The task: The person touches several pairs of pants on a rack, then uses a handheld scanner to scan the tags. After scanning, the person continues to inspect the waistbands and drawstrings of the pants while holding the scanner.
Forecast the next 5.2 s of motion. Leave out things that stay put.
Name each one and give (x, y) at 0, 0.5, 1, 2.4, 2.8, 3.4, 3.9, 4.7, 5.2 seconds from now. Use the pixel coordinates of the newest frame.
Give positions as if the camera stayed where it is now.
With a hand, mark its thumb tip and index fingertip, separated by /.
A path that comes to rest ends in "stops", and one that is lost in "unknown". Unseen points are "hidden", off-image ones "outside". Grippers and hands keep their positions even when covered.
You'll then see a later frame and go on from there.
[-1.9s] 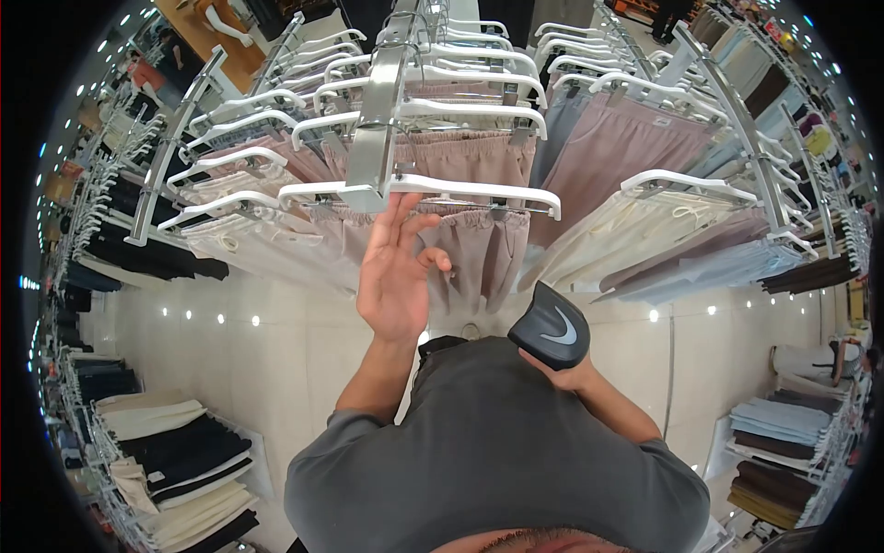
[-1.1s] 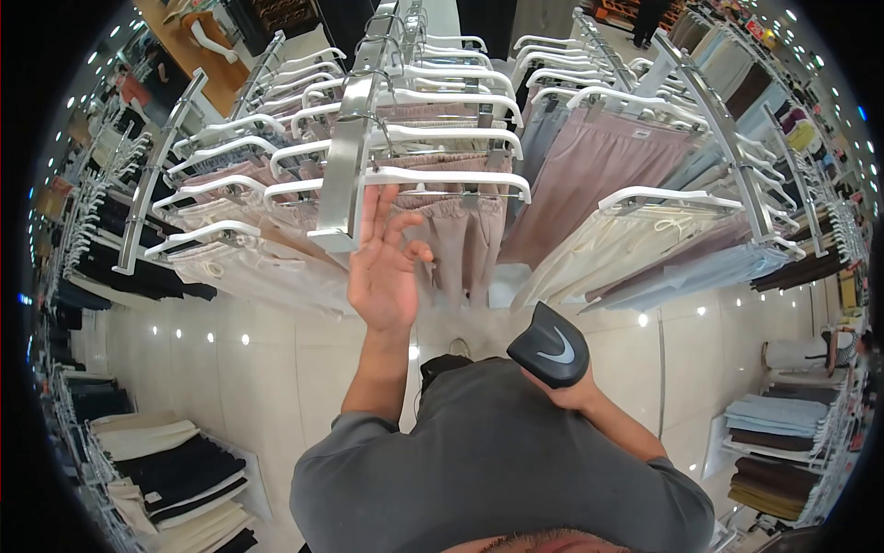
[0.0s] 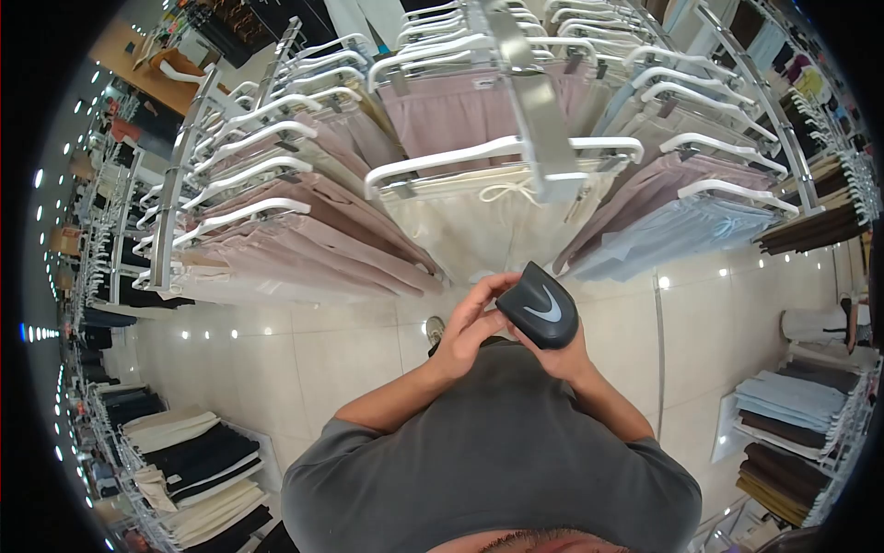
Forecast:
black handheld barcode scanner: (539, 307) (605, 296) (582, 288) (713, 290) (720, 304) (664, 301) (750, 271) (730, 288) (645, 296)
light blue drawstring pants on white hanger: (677, 235) (677, 235) (677, 235) (677, 235) (677, 235) (688, 233) (683, 233) (623, 266) (515, 270)
left hand: (503, 315)/(518, 277) (593, 319)/(596, 277) (575, 315)/(575, 272) (689, 270)/(694, 263) (718, 274)/(721, 271) (750, 208)/(765, 194) (753, 198)/(761, 189) (670, 242)/(672, 231) (520, 230)/(511, 214)
right hand: (513, 339)/(516, 313) (587, 330)/(582, 306) (569, 320)/(565, 296) (700, 315)/(707, 285) (714, 325)/(715, 312) (665, 318)/(665, 310) (737, 279)/(743, 272) (713, 309)/(711, 254) (628, 322)/(611, 268)

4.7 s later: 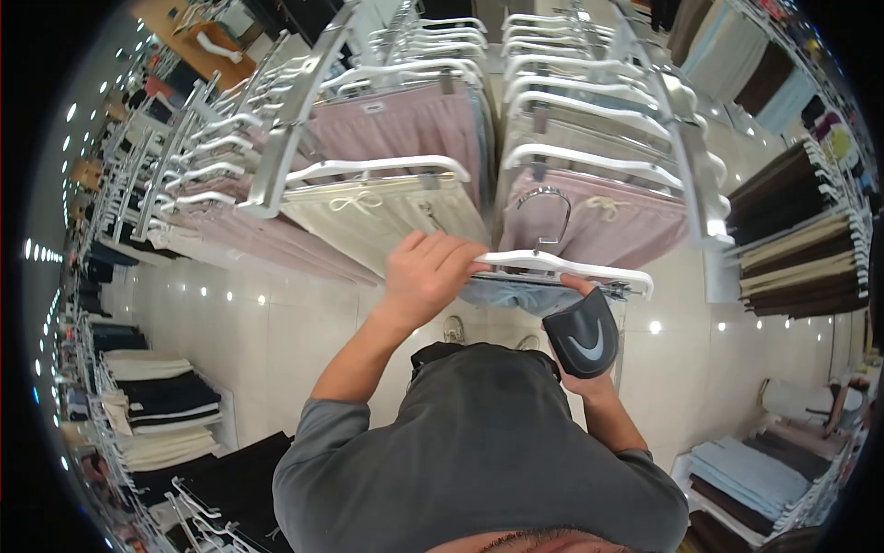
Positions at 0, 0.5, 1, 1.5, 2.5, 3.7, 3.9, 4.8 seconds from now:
black handheld barcode scanner: (581, 335) (385, 307) (345, 280) (308, 299) (329, 306) (488, 343) (526, 343) (510, 333)
light blue drawstring pants on white hanger: (518, 292) (382, 275) (370, 265) (383, 254) stops
cream drawstring pants on white hanger: (380, 217) (380, 217) (380, 217) (380, 217) (360, 203) (560, 272) (591, 280) (569, 251)
left hand: (483, 265)/(477, 253) (295, 234)/(279, 223) (286, 226)/(274, 215) (345, 339)/(351, 319) (353, 334)/(355, 304) (529, 377)/(537, 332) (562, 374)/(572, 329) (556, 357)/(556, 308)
right hand: (542, 353)/(565, 289) (366, 327)/(361, 275) (335, 310)/(336, 255) (304, 320)/(292, 264) (360, 172)/(355, 158) (633, 262)/(640, 249) (668, 269)/(678, 259) (688, 228)/(692, 202)

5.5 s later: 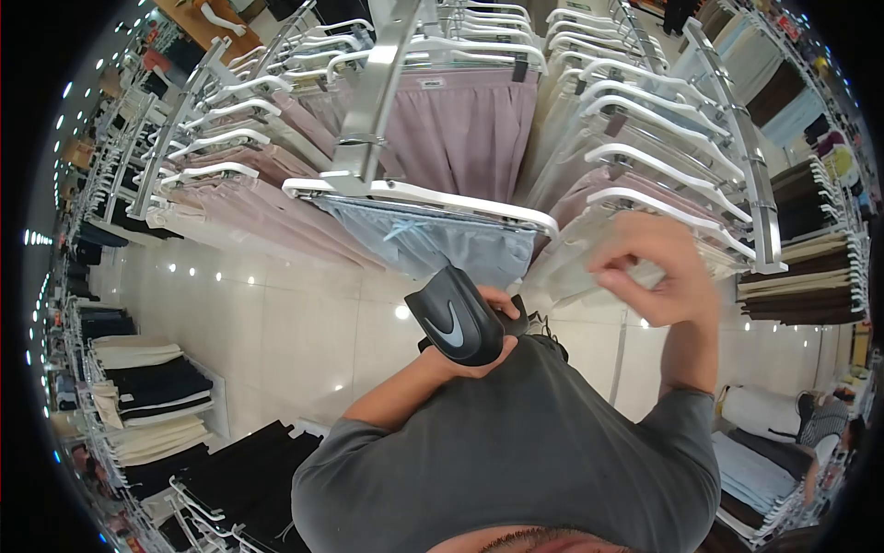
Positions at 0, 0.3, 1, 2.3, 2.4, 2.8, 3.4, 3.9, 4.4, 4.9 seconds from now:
black handheld barcode scanner: (456, 318) (395, 313) (356, 291) (364, 281) (367, 284) (405, 300) (430, 349) (437, 338) (371, 316) (337, 303)
light blue drawstring pants on white hanger: (435, 241) (435, 241) (414, 233) (439, 216) stops
left hand: (514, 340)/(506, 299) (452, 330)/(442, 295) (403, 316)/(394, 279) (401, 317)/(393, 281) (404, 323)/(397, 287) (431, 345)/(436, 302) (450, 391)/(454, 360) (450, 379)/(454, 365) (377, 354)/(383, 335) (337, 340)/(349, 330)
right hand: (604, 274)/(597, 266) (439, 286)/(427, 281) (381, 242)/(370, 241) (397, 288)/(389, 271) (403, 291)/(395, 277) (443, 322)/(438, 308) (461, 373)/(458, 353) (447, 385)/(456, 355) (377, 369)/(389, 337) (347, 350)/(361, 319)

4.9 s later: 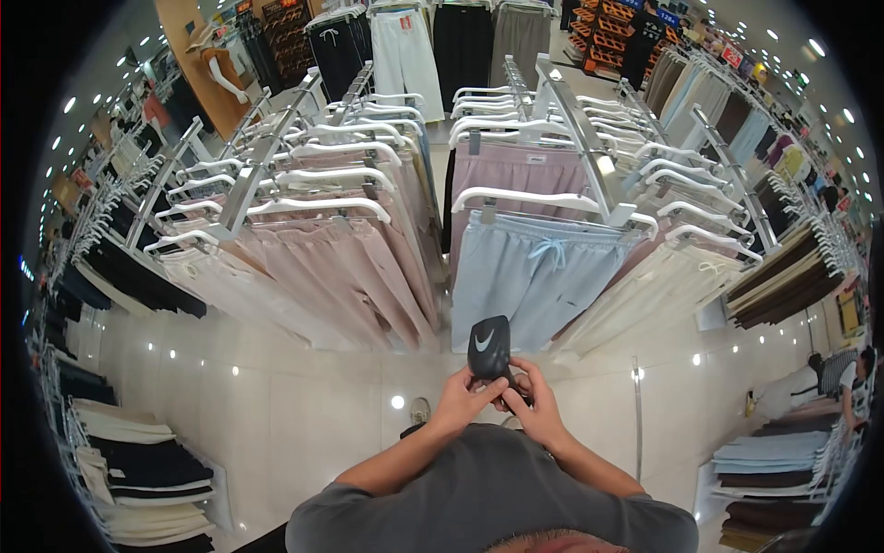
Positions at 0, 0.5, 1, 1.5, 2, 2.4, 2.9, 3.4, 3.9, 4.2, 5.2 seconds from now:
black handheld barcode scanner: (489, 348) (418, 350) (357, 355) (376, 358) (383, 338) (401, 333) (381, 328) (332, 325) (283, 328) (266, 338) (243, 333)
left hand: (503, 381)/(504, 373) (429, 386)/(433, 378) (365, 386)/(372, 381) (383, 391)/(389, 381) (398, 367)/(400, 362) (418, 364)/(415, 354) (398, 355)/(396, 349) (343, 353)/(343, 335) (280, 349)/(290, 324) (251, 330)/(273, 330) (231, 319)/(250, 322)
right hand: (504, 392)/(509, 363) (430, 395)/(439, 362) (368, 395)/(376, 368) (384, 401)/(393, 372) (400, 380)/(404, 350) (421, 369)/(421, 344) (405, 363)/(403, 334) (348, 364)/(350, 334) (293, 363)/(300, 334) (272, 370)/(278, 341) (243, 363)/(251, 338)

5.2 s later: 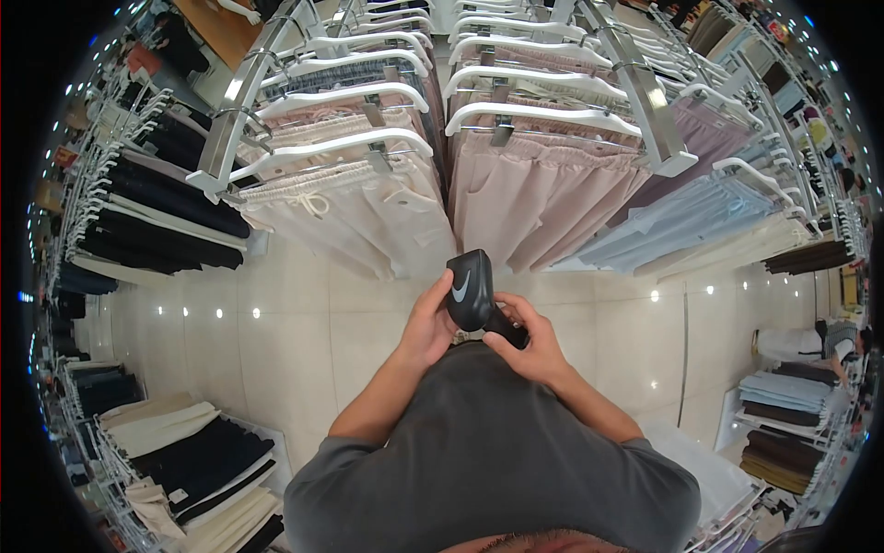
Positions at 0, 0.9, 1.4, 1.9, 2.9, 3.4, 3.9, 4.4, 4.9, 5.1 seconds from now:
black handheld barcode scanner: (472, 292) (581, 265) (584, 257) (570, 267) (557, 274) (558, 276) (558, 277) (542, 298) (524, 291) (526, 293)
left hand: (443, 273)/(470, 272) (524, 278)/(522, 227) (570, 269)/(569, 211) (557, 264)/(555, 217) (549, 256)/(536, 228) (541, 252)/(535, 231) (537, 271)/(535, 232) (446, 253)/(448, 236) (276, 194)/(283, 164) (264, 203)/(281, 167)
right hand: (488, 336)/(494, 297) (603, 292)/(555, 284) (610, 273)/(581, 293) (600, 281)/(558, 296) (585, 290)/(535, 296) (587, 287)/(534, 295) (584, 291)/(535, 298) (544, 321)/(521, 316) (513, 334)/(520, 325) (511, 334)/(518, 325)

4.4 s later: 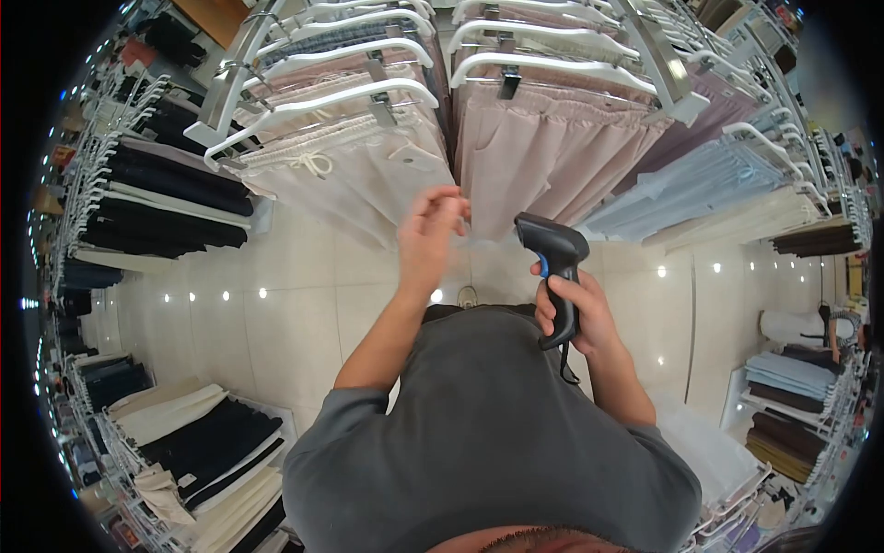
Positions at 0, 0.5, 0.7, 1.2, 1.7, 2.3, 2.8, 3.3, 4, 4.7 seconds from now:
black handheld barcode scanner: (554, 252) (535, 246) (537, 249) (550, 245) (566, 284) (600, 291) (592, 269) (576, 276) (560, 275) (488, 283)
dusty pink pants on white hanger: (550, 149) (550, 149) (550, 149) (550, 149) (550, 149) (550, 149) (550, 149) (609, 107) (588, 116) (438, 139)
off-white drawstring pants on white hanger: (356, 173) (360, 179) (361, 176) (416, 186) (517, 197) (597, 184) (566, 188) (533, 192) stops
left hand: (453, 205)/(455, 189) (277, 149)/(284, 122) (264, 158)/(282, 125) (323, 184)/(373, 129) (502, 155)/(532, 139) (628, 133)/(646, 131) (588, 126)/(606, 129) (533, 52)/(528, 44) (584, 74)/(562, 63) (414, 101)/(405, 95)
right hand: (557, 275)/(533, 271) (523, 291)/(531, 282) (522, 291)/(529, 282) (548, 276)/(555, 257) (594, 318)/(586, 286) (623, 315)/(604, 286) (617, 294)/(600, 269) (605, 298)/(586, 274) (587, 296)/(575, 277) (520, 304)/(503, 279)

